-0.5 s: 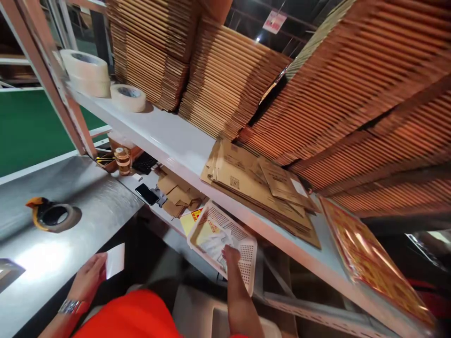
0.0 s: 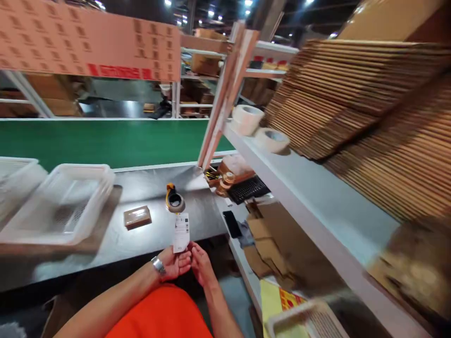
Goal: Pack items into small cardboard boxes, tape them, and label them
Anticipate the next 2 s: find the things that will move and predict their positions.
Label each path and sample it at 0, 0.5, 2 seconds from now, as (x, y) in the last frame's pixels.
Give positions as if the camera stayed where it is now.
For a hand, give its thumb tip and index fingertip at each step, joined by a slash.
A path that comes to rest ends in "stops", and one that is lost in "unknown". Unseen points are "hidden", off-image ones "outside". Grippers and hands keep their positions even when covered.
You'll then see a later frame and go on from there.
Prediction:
white shipping label: (181, 232) (140, 220) (142, 210)
right hand: (192, 249)/(188, 246) (141, 223)/(147, 225) (141, 218)/(146, 221)

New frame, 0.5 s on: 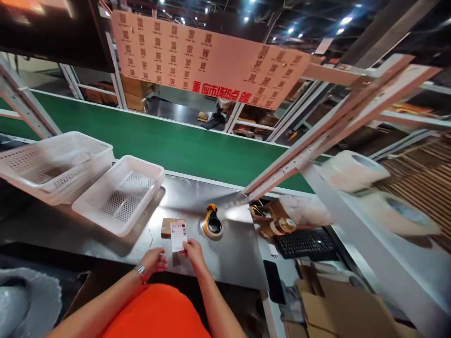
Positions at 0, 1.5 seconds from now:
white shipping label: (178, 236) (179, 222)
left hand: (171, 243)/(166, 253) (175, 230)/(180, 222)
right hand: (179, 240)/(184, 245) (177, 230)/(181, 237)

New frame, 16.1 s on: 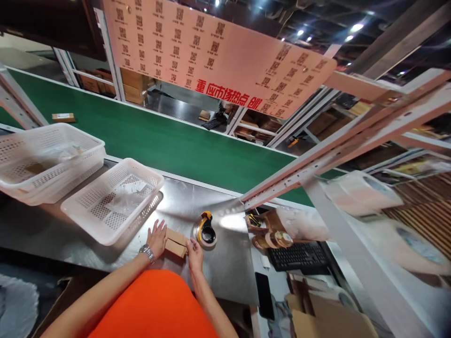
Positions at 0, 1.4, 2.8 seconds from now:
yellow tape dispenser with tape roll: (205, 231) (205, 231) (181, 239)
left hand: (166, 237)/(168, 225) (178, 255)/(187, 242) (170, 228)/(171, 225)

